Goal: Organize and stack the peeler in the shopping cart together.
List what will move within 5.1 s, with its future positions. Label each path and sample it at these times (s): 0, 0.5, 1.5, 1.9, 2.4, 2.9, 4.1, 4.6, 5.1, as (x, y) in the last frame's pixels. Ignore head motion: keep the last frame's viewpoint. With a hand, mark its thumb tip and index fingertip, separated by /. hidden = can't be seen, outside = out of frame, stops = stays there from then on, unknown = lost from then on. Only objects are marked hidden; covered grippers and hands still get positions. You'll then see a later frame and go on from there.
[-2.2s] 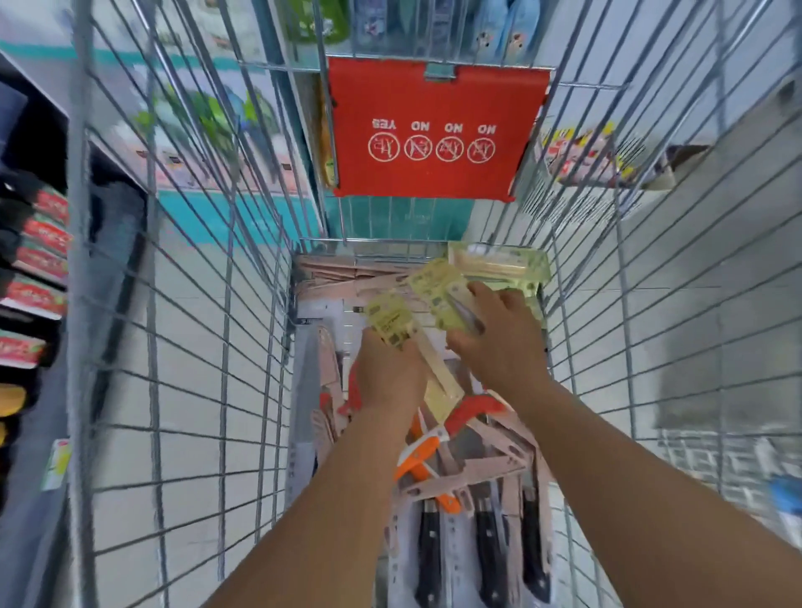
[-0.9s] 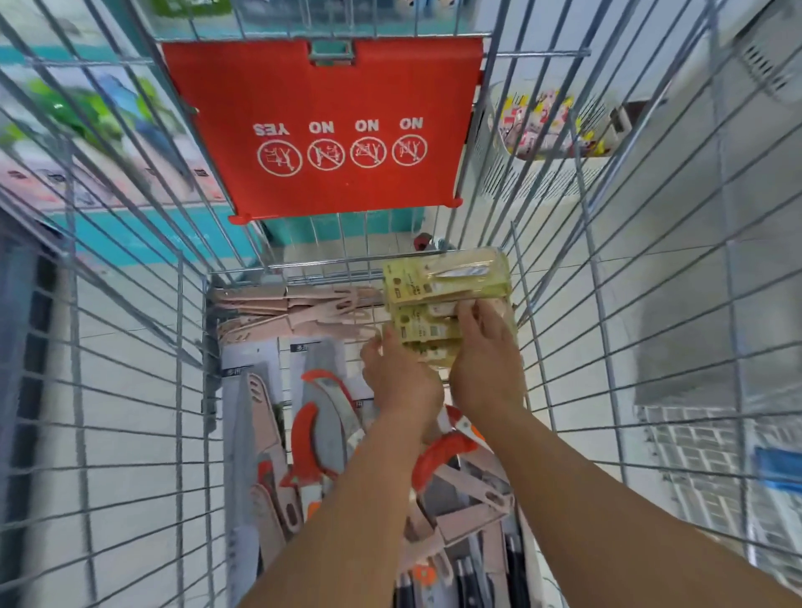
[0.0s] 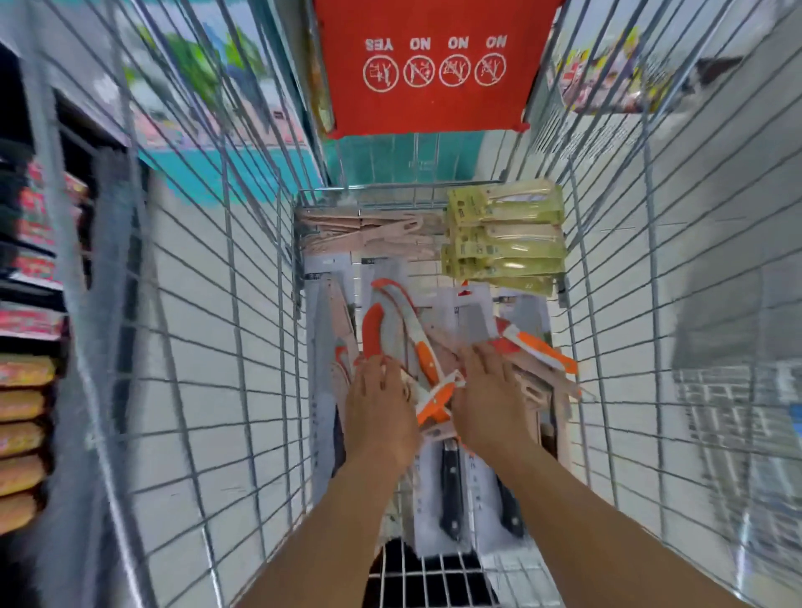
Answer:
first bunch of pink peelers: hidden hidden (384, 425) (383, 422) (385, 425) (356, 402) (327, 333) (336, 250) (344, 218)
orange-handled curved knife: (373, 332) (376, 369) (457, 365) (474, 379) stops
orange-handled curved knife: (439, 396) (460, 380) (495, 358) (501, 381) stops
left hand: (411, 398)/(392, 348) (387, 432)/(350, 399) (358, 439)/(343, 425) (345, 444)/(329, 402) (365, 451)/(354, 446) (338, 450)/(344, 456) (329, 379)/(334, 383) unknown
right hand: (459, 385)/(463, 340) (437, 429)/(418, 382) (445, 419)/(442, 401) (426, 441)/(418, 425) (452, 416)/(445, 399) (419, 440)/(419, 413) (363, 357)/(372, 345) (380, 232)/(385, 227) (389, 231)/(371, 202)

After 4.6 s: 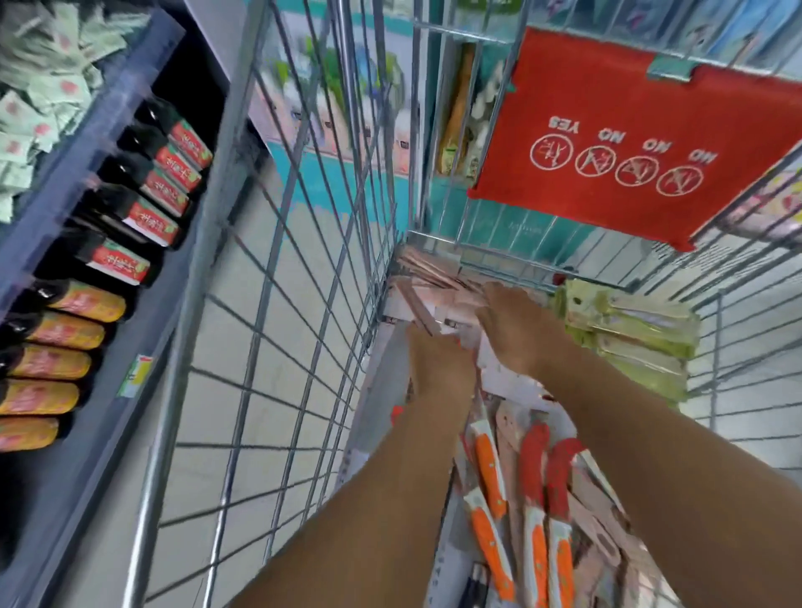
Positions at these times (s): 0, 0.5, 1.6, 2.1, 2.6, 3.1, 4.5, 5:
first bunch of pink peelers: (426, 307) (443, 275) (462, 286) stops
second bunch of pink peelers: hidden hidden hidden hidden outside outside (399, 481) (398, 474)
orange-handled curved knife: (535, 511) (535, 511) (535, 511) (535, 511) (535, 511) (535, 511) (478, 518) (457, 533)
orange-handled curved knife: (560, 524) (560, 524) (560, 524) (560, 524) (560, 524) (560, 524) (490, 486) (501, 509)
orange-handled curved knife: (482, 527) (482, 527) (482, 527) (482, 527) (482, 527) (482, 527) (453, 535) (441, 514)
right hand: (480, 306)/(485, 300) (486, 303)/(476, 266) (458, 553)/(454, 475) (458, 565)/(463, 501) (399, 581)/(407, 559) outside (498, 548)/(502, 529) (509, 534)/(533, 500)

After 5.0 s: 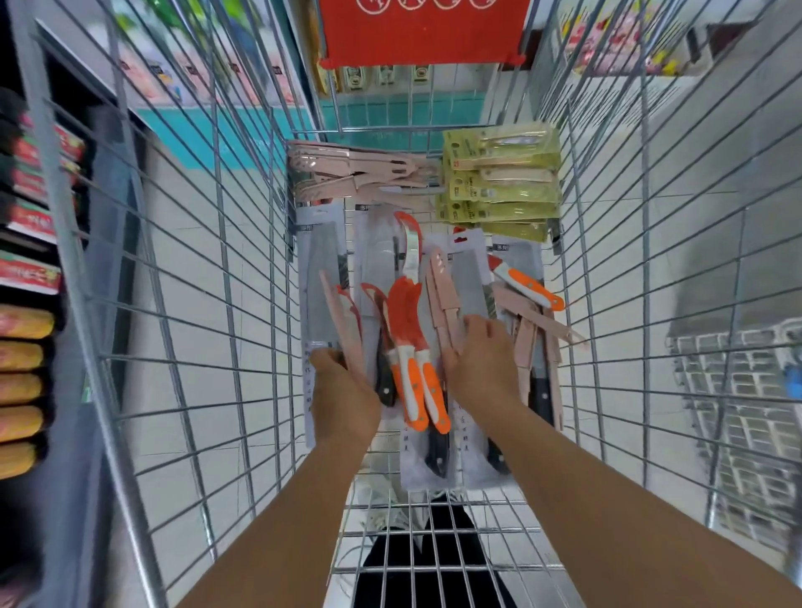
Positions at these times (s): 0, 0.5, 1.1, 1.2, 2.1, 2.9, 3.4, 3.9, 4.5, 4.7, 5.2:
second bunch of pink peelers: (343, 326) (407, 317) (436, 292) (431, 291) (418, 311) (410, 274) (346, 200) (329, 178) (331, 180) (343, 175) (352, 183)
left hand: (354, 359)/(344, 354) (420, 343)/(415, 327) (444, 328)/(449, 318) (436, 328)/(431, 315) (410, 344)/(420, 344) (412, 307)/(423, 309) (375, 218)/(382, 211) (364, 177)/(367, 175) (361, 200)/(346, 174) (372, 222)/(371, 202) (415, 355)/(410, 308)
right hand: (450, 345)/(464, 316) (461, 341)/(467, 327) (524, 335)/(534, 295) (528, 346)/(544, 302) (533, 332)/(538, 304) (449, 289)/(445, 306) (366, 216)/(352, 203) (363, 167)/(335, 145) (373, 180)/(344, 135) (367, 193)/(361, 148) (430, 342)/(436, 296)

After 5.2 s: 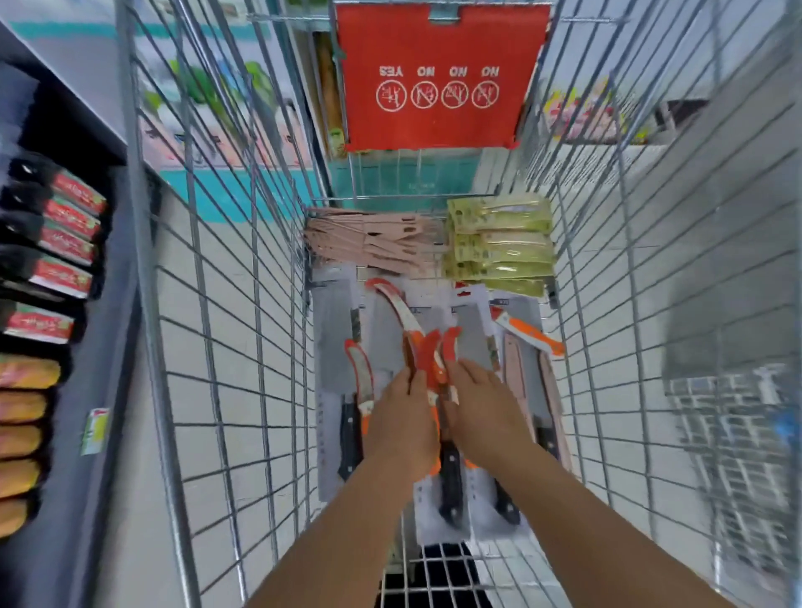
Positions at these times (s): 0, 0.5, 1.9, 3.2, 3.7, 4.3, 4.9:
pair of pink peelers: (529, 382) (530, 381) (517, 352) (350, 225) (361, 227) (372, 225) (372, 225)
orange-handled curved knife: hidden (428, 380) (428, 380) (428, 380) (428, 380) (428, 380) (409, 362)
orange-handled curved knife: (447, 361) (447, 361) (447, 361) (447, 361) (447, 361) (447, 361) (420, 371)
packaged black-handled knife: (536, 401) (536, 401) (536, 401) (536, 401) (536, 401) (536, 401) (516, 401)
left hand: (427, 407)/(421, 360) (466, 454)/(493, 409) (507, 394)/(519, 415) (380, 298)/(374, 267) (402, 328)/(390, 294) (464, 436)/(491, 390) (458, 442)/(468, 389)
right hand: (442, 395)/(446, 349) (499, 434)/(522, 401) (514, 397)/(510, 403) (389, 232)/(362, 206) (400, 253)/(395, 214) (496, 416)/(530, 389) (492, 427)/(519, 407)

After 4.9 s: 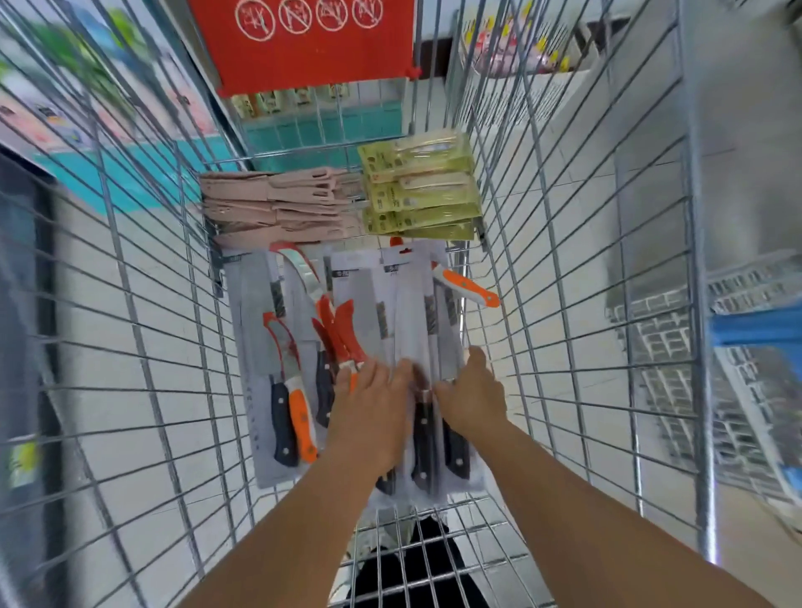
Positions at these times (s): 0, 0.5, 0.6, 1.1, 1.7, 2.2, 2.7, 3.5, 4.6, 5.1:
single pink peeler: hidden (420, 413) (420, 413) (420, 413) (411, 391) (358, 362) (257, 355) (237, 177) (278, 193) (278, 193)
orange-handled curved knife: (465, 285) (465, 285) (465, 285) (406, 289) (396, 279) (287, 327) (242, 373) stops
orange-handled curved knife: (350, 336) hidden hidden hidden hidden hidden hidden hidden hidden (327, 355)
packaged black-handled knife: (451, 351) (428, 351) (434, 345) (461, 335) stops
packaged black-handled knife: (414, 357) (373, 342) (374, 343) (402, 380) (402, 380) (402, 380) (402, 380) (402, 380) (389, 355) (393, 346)
left hand: (399, 402)/(404, 347) (382, 378)/(374, 336) (379, 376)/(370, 339) (398, 351)/(426, 296) (399, 318)/(398, 303) (312, 381)/(315, 364) (312, 345)/(317, 342) (309, 297)/(299, 273) (345, 394)/(339, 345) (332, 403)/(317, 351)
right hand: (434, 381)/(461, 356) (417, 376)/(416, 358) (437, 377)/(435, 351) (470, 384)/(491, 321) (415, 393)/(417, 384) (390, 363)/(393, 360) (313, 341)/(317, 347) (304, 183)/(276, 176) (361, 396)/(392, 344) (369, 400)/(394, 368)

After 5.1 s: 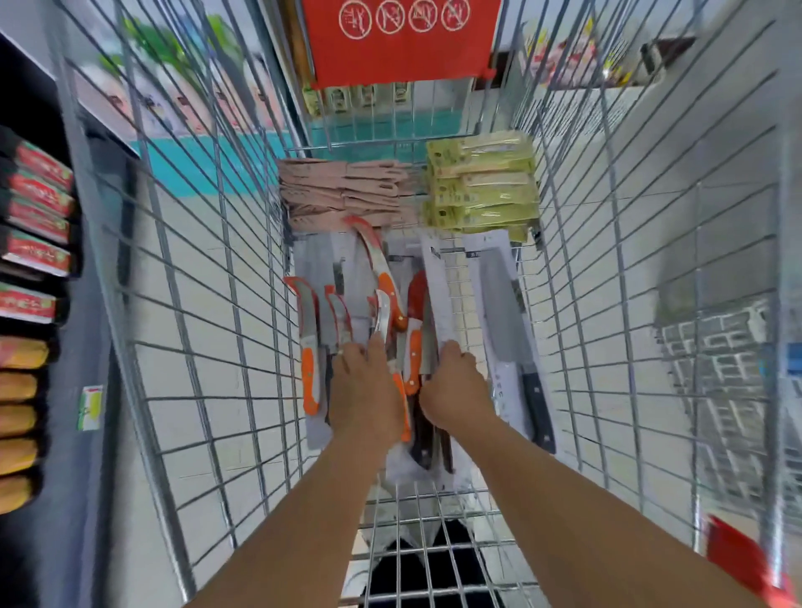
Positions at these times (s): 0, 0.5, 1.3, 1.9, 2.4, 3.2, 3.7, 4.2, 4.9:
orange-handled curved knife: (415, 332) (415, 332) (415, 332) (415, 332) (415, 332) (381, 279) (301, 321) (290, 323) (284, 299)
orange-handled curved knife: hidden hidden (392, 358) (392, 358) (392, 358) (392, 358) (392, 358) (386, 340) (311, 324)
packaged black-handled knife: (441, 332) (495, 337) (485, 338) hidden hidden hidden hidden hidden hidden
packaged black-handled knife: (419, 420) (419, 420) (422, 373) (491, 342) (511, 339) (495, 330) stops
left hand: (384, 376)/(373, 326) (436, 412)/(438, 354) (391, 396)/(393, 332) (392, 390)/(387, 347) (397, 390)/(392, 352) (346, 376)/(301, 341) (339, 360)/(308, 332) (346, 391)/(341, 342) (349, 368)/(340, 320)
right hand: (418, 377)/(443, 351) (491, 380)/(520, 327) (404, 365)/(432, 354) (492, 370)/(515, 312) (522, 392)/(539, 340) (410, 333)/(426, 298) (354, 361)/(350, 334) (399, 388)/(409, 342) (362, 356)/(347, 357)

